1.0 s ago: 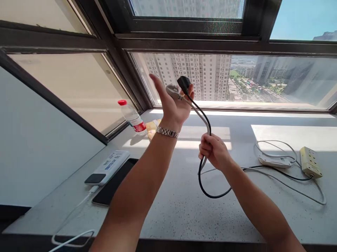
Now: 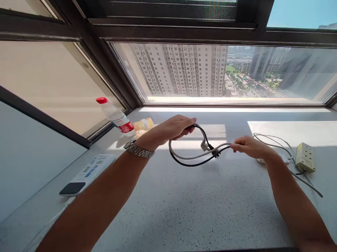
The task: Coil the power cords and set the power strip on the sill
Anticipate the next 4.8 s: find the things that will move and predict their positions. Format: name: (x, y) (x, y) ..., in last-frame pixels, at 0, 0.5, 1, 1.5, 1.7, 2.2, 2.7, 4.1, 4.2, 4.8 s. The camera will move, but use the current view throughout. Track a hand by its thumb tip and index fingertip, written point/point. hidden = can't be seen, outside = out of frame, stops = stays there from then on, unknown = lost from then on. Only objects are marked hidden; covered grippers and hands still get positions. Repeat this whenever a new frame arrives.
black and grey power cords: (192, 150) (226, 143) (199, 116) (232, 154) (240, 152) (231, 158) (196, 150) (219, 146) (218, 147) (221, 151)
yellowed power strip: (305, 157) (305, 157) (277, 187) (273, 144) (279, 141) (269, 142) (308, 192) (229, 181) (228, 184) (236, 193)
small white power strip: (282, 158) (282, 158) (242, 148) (234, 142) stops
left hand: (199, 121)/(189, 134) (231, 125)/(230, 139) (168, 47)/(168, 58) (233, 140)/(218, 156) (238, 138)/(235, 153) (222, 137)/(225, 155) (182, 129)/(178, 139) (220, 149)/(203, 158) (220, 152)/(204, 159) (227, 167)/(211, 166)
right hand: (230, 146)/(237, 154) (228, 145)/(225, 142) (238, 174)/(242, 177) (252, 124)/(258, 128) (249, 122)/(252, 122) (242, 130)/(247, 129) (260, 152)/(278, 159) (215, 148)/(212, 127) (216, 149)/(209, 130) (219, 159)/(205, 141)

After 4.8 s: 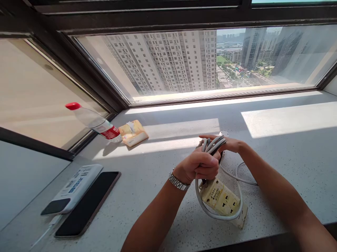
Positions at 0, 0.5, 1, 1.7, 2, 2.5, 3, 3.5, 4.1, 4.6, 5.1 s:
black and grey power cords: (213, 147) (210, 147) (214, 150) (214, 144) (214, 144) (214, 140) (214, 139) (209, 140) stops
yellowed power strip: (223, 200) (221, 203) (219, 212) (221, 206) (219, 200) (213, 187) (208, 182) stops
left hand: (218, 165)/(202, 165) (218, 168)/(200, 169) (216, 174)/(199, 173) (210, 166)/(198, 170) (209, 162)/(199, 165) (210, 137)/(205, 141) (203, 128)/(202, 132) (202, 125)/(202, 128) (204, 127)/(202, 131) (203, 128)/(202, 131) (206, 137)/(200, 130)
right hand: (213, 155)/(197, 138) (210, 148)/(195, 135) (218, 160)/(200, 148) (223, 144)/(208, 132) (228, 142)/(209, 128) (229, 139)/(213, 125) (225, 137)/(206, 130) (214, 136)/(208, 130) (214, 139)/(219, 146) (216, 134)/(212, 137) (218, 141)/(214, 136)

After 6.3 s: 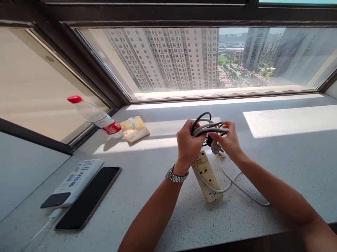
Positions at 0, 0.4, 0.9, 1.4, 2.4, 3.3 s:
black and grey power cords: (208, 130) (203, 127) (201, 133) (202, 140) hidden (157, 119)
yellowed power strip: (207, 177) (207, 175) (199, 171) (197, 171) hidden (181, 124)
left hand: (205, 131)/(199, 133) (202, 127)/(193, 131) (199, 127)/(197, 125) (201, 134)/(197, 133) unknown
right hand: (210, 132)/(222, 123) (204, 139)/(209, 132) (220, 152)/(222, 150) (231, 163)/(231, 149) (221, 154)/(223, 154) (227, 149)/(237, 156)

